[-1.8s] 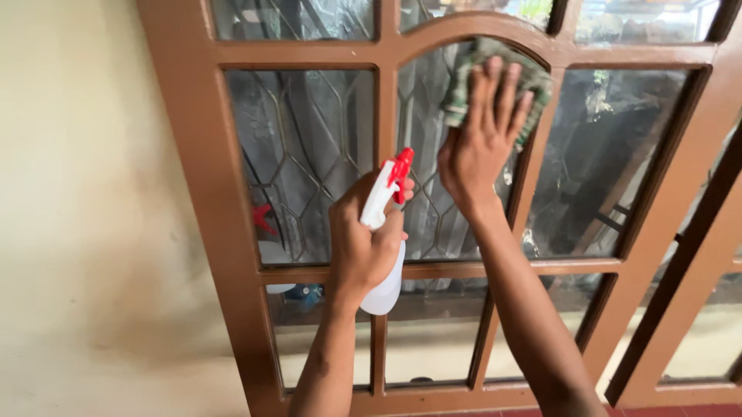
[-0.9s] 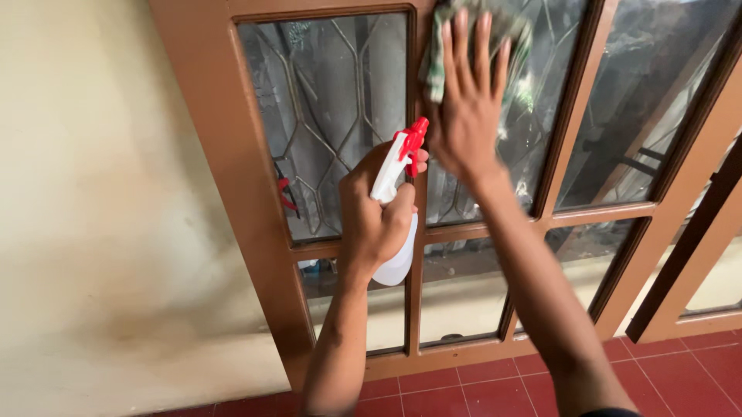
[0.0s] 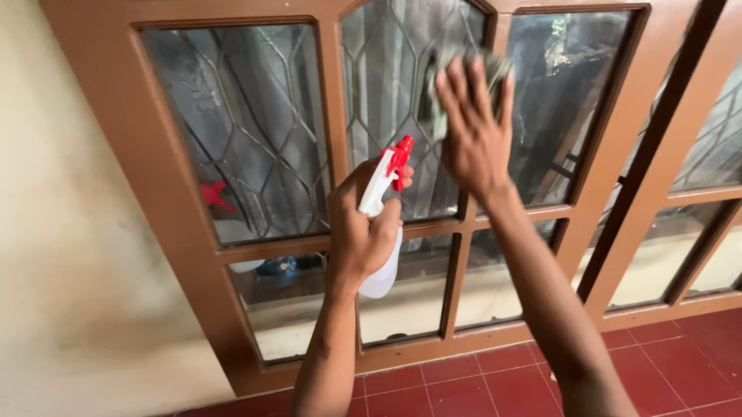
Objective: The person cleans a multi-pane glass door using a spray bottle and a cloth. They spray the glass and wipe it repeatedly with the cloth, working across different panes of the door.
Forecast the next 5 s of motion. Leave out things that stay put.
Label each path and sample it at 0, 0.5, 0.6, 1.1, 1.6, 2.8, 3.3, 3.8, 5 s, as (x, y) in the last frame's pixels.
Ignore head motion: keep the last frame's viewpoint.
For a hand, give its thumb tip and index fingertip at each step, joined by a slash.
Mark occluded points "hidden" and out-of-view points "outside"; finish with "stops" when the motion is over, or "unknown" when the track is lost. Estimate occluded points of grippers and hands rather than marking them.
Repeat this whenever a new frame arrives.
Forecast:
white spray bottle with red nozzle: (381, 222) (441, 224) (454, 224) (464, 238) (466, 239) (371, 269) (356, 266) (380, 224) (400, 196)
green checked cloth: (466, 90) (486, 128) (507, 86) (515, 128) (513, 153) (463, 70) (441, 40) (470, 31) (426, 50)
left hand: (387, 199)/(402, 157) (445, 206)/(460, 169) (459, 205)/(476, 172) (467, 223)/(481, 187) (468, 225)/(481, 186) (372, 249)/(381, 207) (357, 246)/(363, 197) (387, 186)/(392, 158) (401, 165)/(410, 125)
right hand: (452, 124)/(442, 72) (479, 161)/(473, 113) (495, 130)/(495, 75) (497, 159)/(497, 117) (493, 182)/(496, 143) (421, 110)/(434, 48) (405, 80)/(415, 10) (442, 76)/(448, 6) (413, 93)/(400, 29)

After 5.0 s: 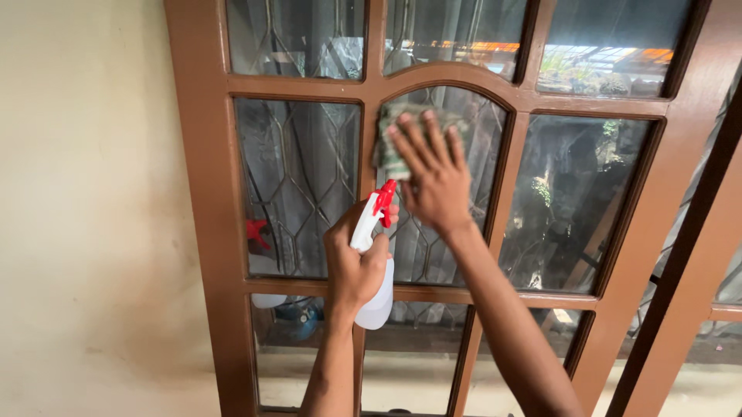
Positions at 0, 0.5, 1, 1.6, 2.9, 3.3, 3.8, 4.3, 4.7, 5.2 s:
white spray bottle with red nozzle: (372, 257) (386, 246) (417, 266) (438, 295) (325, 320) (285, 318) (240, 311) (207, 282) (167, 300) (162, 308)
green checked cloth: (421, 139) (475, 140) (512, 160) (505, 191) (414, 244) (391, 275) (374, 199) (368, 200) (304, 143) (255, 128)
left hand: (378, 231)/(390, 198) (395, 217)/(404, 188) (422, 250)/(437, 216) (443, 280)/(460, 251) (326, 304)/(335, 266) (290, 301)/(298, 262) (247, 296)/(256, 263) (218, 263)/(224, 229) (176, 279)/(183, 240) (174, 285)/(178, 250)
right hand: (409, 171)/(398, 122) (454, 173)/(450, 125) (501, 197)/(502, 150) (480, 219)/(500, 180) (393, 270)/(397, 228) (372, 304)/(375, 260) (358, 227)/(360, 185) (351, 229)/(356, 187) (292, 182)/(277, 131) (243, 164)/(223, 114)

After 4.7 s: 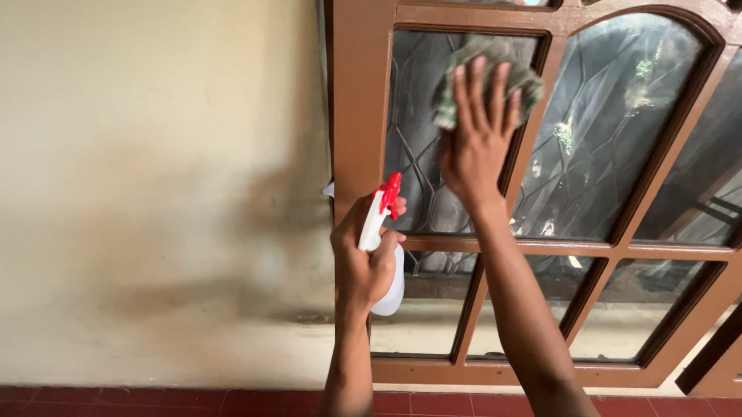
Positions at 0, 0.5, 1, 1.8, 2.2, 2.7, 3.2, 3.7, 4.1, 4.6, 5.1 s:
white spray bottle with red nozzle: (383, 248) (378, 255) (401, 240) (393, 257) (371, 269) (362, 282) (379, 303) (364, 300) (362, 309) stops
green checked cloth: (487, 83) (444, 68) (525, 65) (487, 191) (421, 197) (419, 214) (464, 243) (484, 234) (450, 238) (430, 216) (480, 232)
left hand: (385, 227)/(393, 188) (383, 233)/(387, 199) (404, 220)/(417, 184) (397, 239)/(403, 200) (376, 251)/(376, 213) (366, 267)/(369, 229) (385, 288)/(393, 257) (368, 287)/(376, 255) (368, 293)/(373, 264) stops
right hand: (459, 128)/(462, 71) (416, 110)/(415, 53) (507, 88)/(515, 38) (472, 216)/(470, 168) (406, 220)/(394, 180) (414, 233)/(391, 200) (455, 263)/(441, 226) (474, 267)/(468, 225) (450, 264)/(428, 224) (418, 247)/(409, 199) (474, 256)/(461, 222)

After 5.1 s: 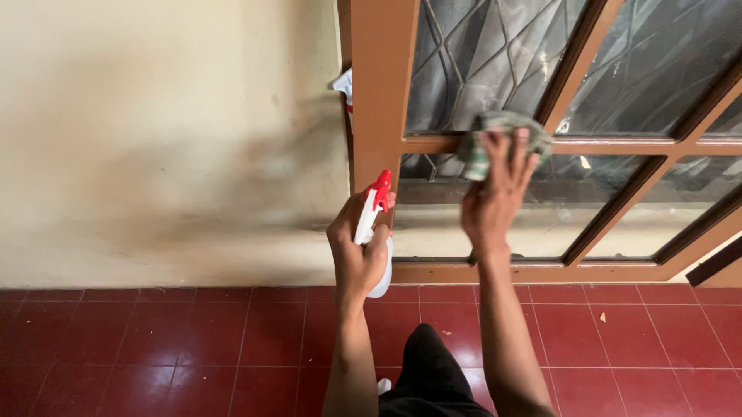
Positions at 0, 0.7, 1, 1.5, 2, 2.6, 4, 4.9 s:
white spray bottle with red nozzle: (374, 237) (386, 239) (383, 241) (386, 237) (386, 238) (387, 233) (419, 224) (374, 217)
green checked cloth: (504, 144) (439, 91) (492, 31) (523, 57) (499, 85) (462, 117) (468, 86) (469, 68)
left hand: (377, 224)/(387, 190) (390, 223)/(400, 191) (391, 212)/(398, 192) (394, 209)/(402, 190) (391, 225)/(402, 190) (393, 220)/(406, 185) (422, 212)/(431, 174) (381, 206)/(396, 170)
right hand: (494, 172)/(484, 131) (442, 126)/(416, 75) (453, 85)/(465, 19) (477, 97)/(497, 43) (464, 120)/(469, 68) (447, 156)/(440, 105) (448, 127)/(441, 75) (444, 113)/(438, 57)

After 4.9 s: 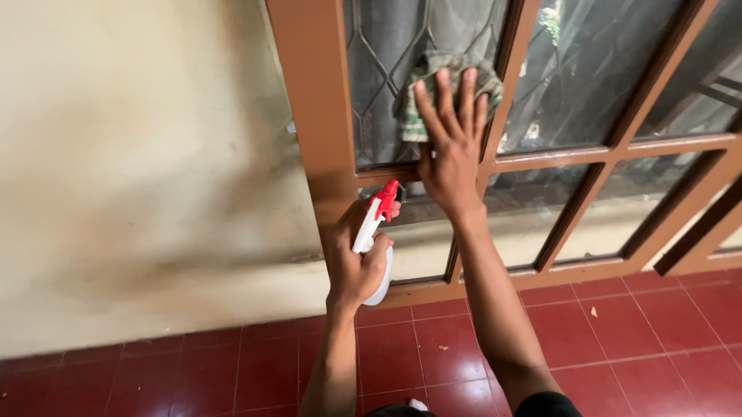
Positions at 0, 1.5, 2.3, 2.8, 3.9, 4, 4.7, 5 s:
white spray bottle with red nozzle: (374, 246) (393, 230) (450, 148) (464, 147) (523, 158) (519, 153) (508, 170) (484, 180)
green checked cloth: (449, 95) (504, 53) (536, 47) (567, 10) outside outside outside outside
left hand: (380, 234)/(391, 199) (401, 216)/(419, 181) (465, 119)/(485, 72) (486, 110)/(502, 73) (532, 126)/(558, 77) (526, 124)/(549, 75) (512, 141)/(534, 96) (485, 153)/(496, 107)
right hand: (429, 138)/(418, 88) (489, 108)/(495, 40) (523, 101)/(534, 24) (551, 35)/outside outside outside (599, 19)/outside (523, 39)/outside

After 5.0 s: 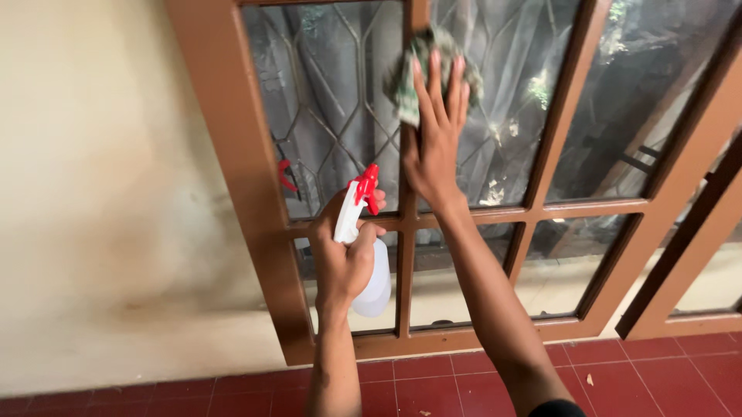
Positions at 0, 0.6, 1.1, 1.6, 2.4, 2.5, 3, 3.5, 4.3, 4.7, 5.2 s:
white spray bottle with red nozzle: (363, 243) (338, 249) (265, 275) (234, 282) (214, 290) (216, 288) (255, 278) (240, 288) (162, 328) (162, 316) (170, 312)
green checked cloth: (434, 76) (459, 73) (375, 73) (372, 45) (286, 114) (296, 154) (317, 98) (328, 78) (242, 178) (228, 85) (239, 134)
left hand: (366, 220)/(371, 183) (342, 220)/(346, 179) (274, 243)/(277, 210) (240, 262)/(243, 220) (219, 274)/(228, 239) (220, 274)/(229, 232) (259, 262)/(265, 220) (243, 274)/(248, 224) (169, 312)/(176, 274) (166, 297)/(170, 264) (176, 295)/(183, 261)
right hand: (415, 125)/(418, 72) (440, 108)/(436, 55) (365, 119)/(343, 55) (380, 81)/(359, 20) (283, 157)/(252, 103) (300, 197)/(267, 143) (299, 148)/(286, 94) (308, 113)/(288, 64) (231, 204)/(205, 160) (227, 129)/(190, 77) (249, 181)/(203, 132)

